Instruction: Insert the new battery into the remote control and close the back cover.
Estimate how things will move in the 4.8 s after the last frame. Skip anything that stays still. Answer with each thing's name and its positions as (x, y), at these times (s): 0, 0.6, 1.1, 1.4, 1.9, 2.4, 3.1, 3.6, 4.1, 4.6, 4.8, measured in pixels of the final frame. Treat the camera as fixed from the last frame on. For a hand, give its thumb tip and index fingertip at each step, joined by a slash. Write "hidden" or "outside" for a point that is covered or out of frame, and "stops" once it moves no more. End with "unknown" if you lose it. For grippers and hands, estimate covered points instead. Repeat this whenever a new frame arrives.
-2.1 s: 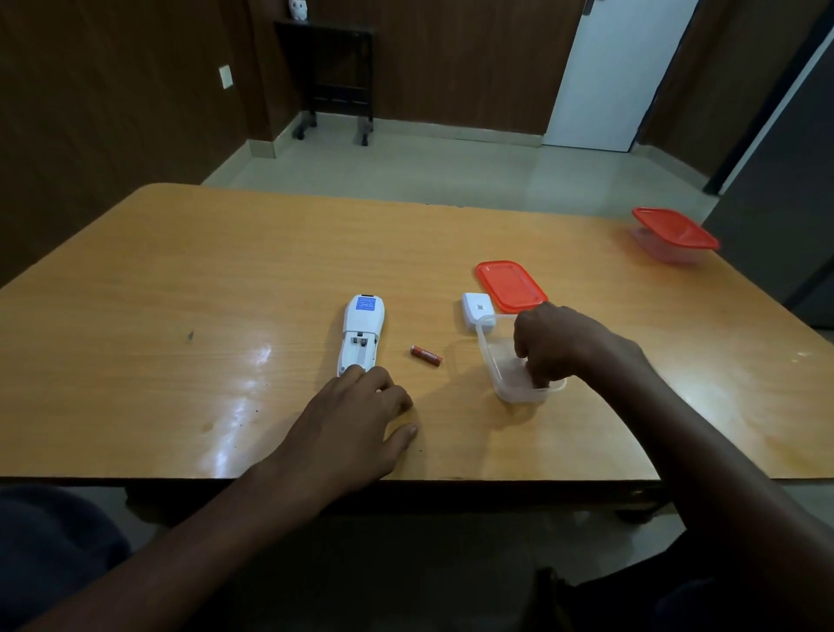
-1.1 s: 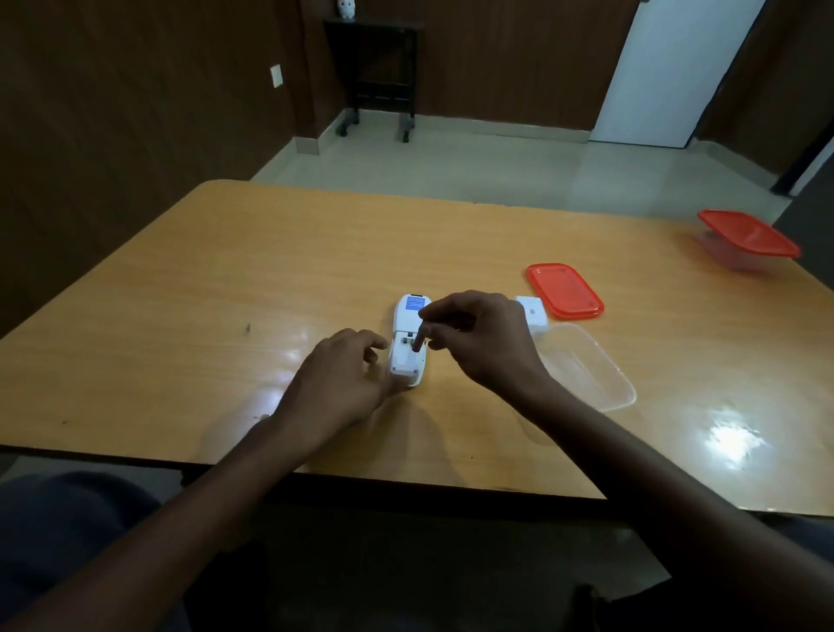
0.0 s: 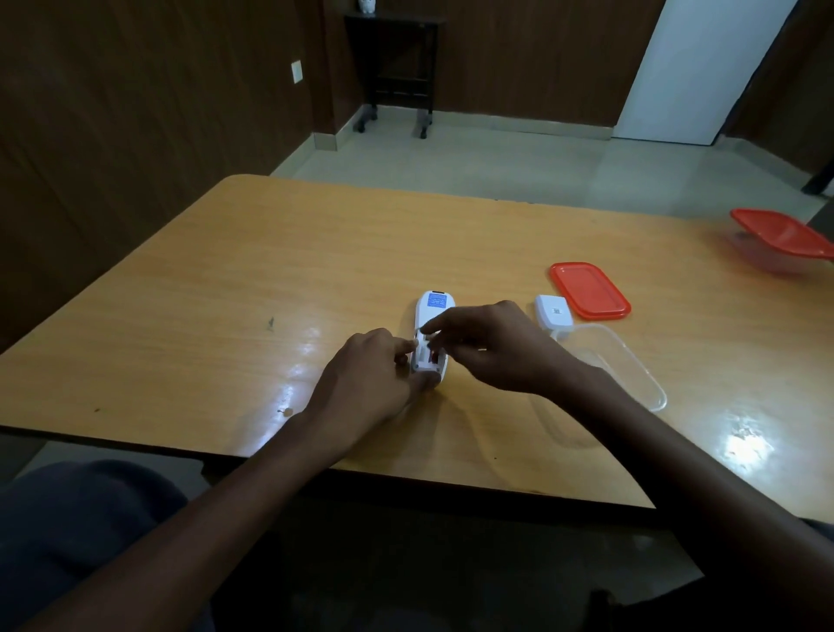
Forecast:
white remote control: (431, 335) (433, 336) (429, 335) (432, 331) (434, 333) (434, 333) (430, 332) (423, 332) (461, 338) (436, 322) (438, 317)
red battery: hidden hidden (434, 326) (431, 335) (427, 349) (427, 349) hidden hidden hidden hidden hidden
white battery cover: (554, 313) (554, 313) (554, 313) (554, 313) (554, 313) (510, 331) (437, 361) (432, 361) (452, 366) hidden hidden
left hand: (441, 362)/(417, 332) (441, 366)/(421, 335) (442, 364)/(424, 339) (439, 363)/(430, 339) (443, 363)/(427, 340) (443, 369)/(426, 350) (392, 354)/(410, 338) (422, 342)/(426, 344) (449, 358)/(457, 329) (439, 323)/(425, 300) (423, 318)/(419, 291)
right hand: (455, 341)/(427, 330) (483, 349)/(476, 332) (433, 333)/(433, 313) (424, 339)/(423, 332) (445, 328)/(448, 333) (541, 313)/(532, 310) (422, 368)/(429, 346) (408, 368)/(424, 347) (440, 409)/(446, 279) (425, 386)/(443, 285) (425, 376)/(438, 290)

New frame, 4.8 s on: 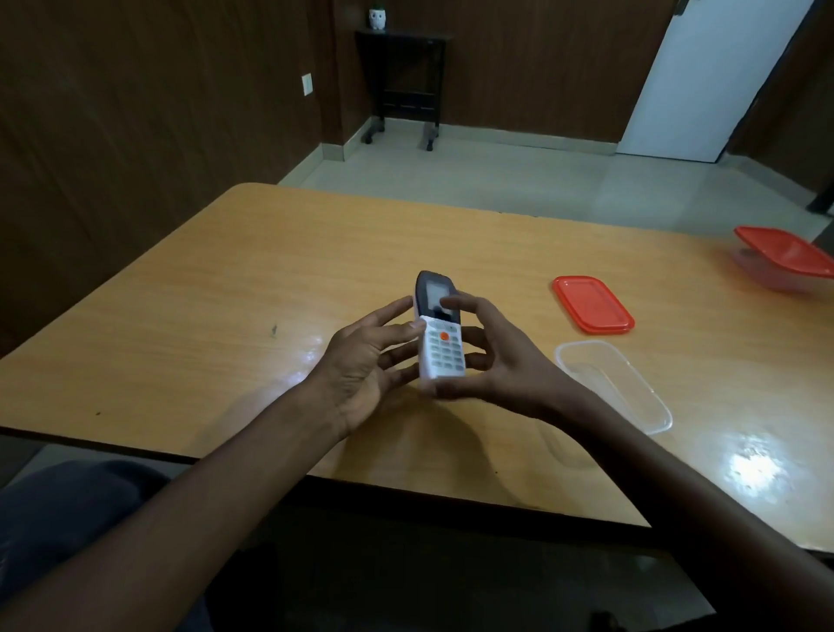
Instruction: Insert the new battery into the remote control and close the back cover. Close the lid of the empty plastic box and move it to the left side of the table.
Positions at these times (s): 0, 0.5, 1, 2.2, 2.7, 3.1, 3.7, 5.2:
white remote control: (440, 328) (444, 343) (464, 346) (542, 284) stops
red plastic lid: (593, 305) (593, 305) (593, 305) (593, 305) (612, 290) (546, 309) (508, 351) (517, 355)
left hand: (425, 329)/(422, 301) (420, 338)/(422, 309) (436, 335)/(436, 317) (456, 353)/(452, 340) (464, 355)/(458, 342) (512, 328)/(485, 313) (474, 349)/(460, 333) (476, 359)/(459, 329)
right hand: (426, 387)/(441, 301) (425, 371)/(460, 288) (447, 355)/(469, 322) (542, 270)/(564, 291) (580, 298)/(623, 286) (527, 320)/(530, 307) (610, 372)/(609, 340) (536, 355)/(541, 315)

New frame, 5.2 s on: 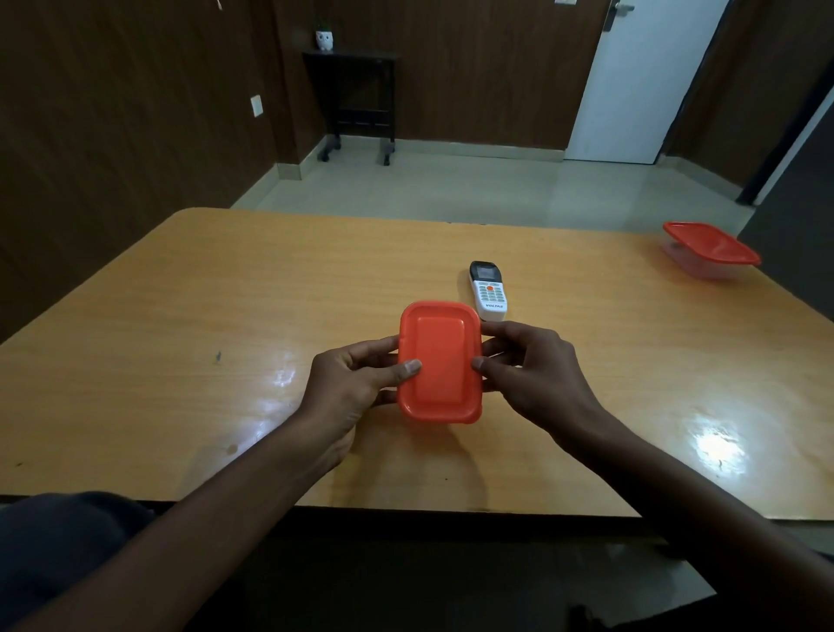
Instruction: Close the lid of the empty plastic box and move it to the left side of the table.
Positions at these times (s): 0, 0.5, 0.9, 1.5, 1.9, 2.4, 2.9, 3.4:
red plastic lid: (440, 362) (440, 356) (430, 358) (435, 350) (438, 314) (444, 321) (417, 351) (332, 379)
left hand: (418, 368)/(403, 340) (416, 361)/(400, 336) (403, 334)/(389, 313) (403, 333)/(389, 319) (424, 363)/(399, 341) (419, 334)/(406, 328) (401, 314)/(393, 308) (305, 325)/(303, 344)
right hand: (477, 359)/(480, 320) (476, 360)/(475, 341) (465, 349)/(472, 332) (465, 346)/(474, 317) (468, 342)/(479, 340) (451, 357)/(466, 317) (454, 328)/(436, 358) (369, 369)/(370, 369)

